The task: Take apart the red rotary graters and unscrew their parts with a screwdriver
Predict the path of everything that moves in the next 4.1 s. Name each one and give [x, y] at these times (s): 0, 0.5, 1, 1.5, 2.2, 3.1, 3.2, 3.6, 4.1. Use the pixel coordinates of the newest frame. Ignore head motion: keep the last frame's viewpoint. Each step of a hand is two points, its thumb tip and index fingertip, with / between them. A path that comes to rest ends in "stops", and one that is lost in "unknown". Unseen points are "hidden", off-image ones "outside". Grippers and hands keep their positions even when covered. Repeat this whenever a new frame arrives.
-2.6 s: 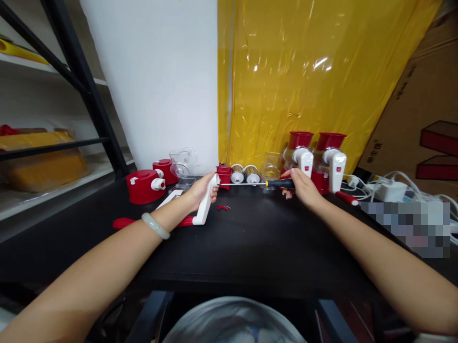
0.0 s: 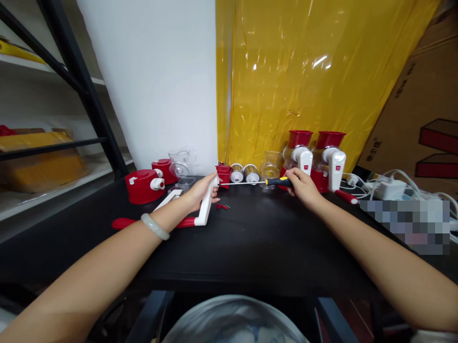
right hand: [285, 171]/[287, 180] [285, 171]/[287, 180] [286, 171]/[286, 180] [284, 171]/[287, 180] [285, 172]/[287, 171] [285, 178]/[290, 170] [285, 178]/[289, 171] [284, 171]/[282, 175] [282, 172]/[286, 175]

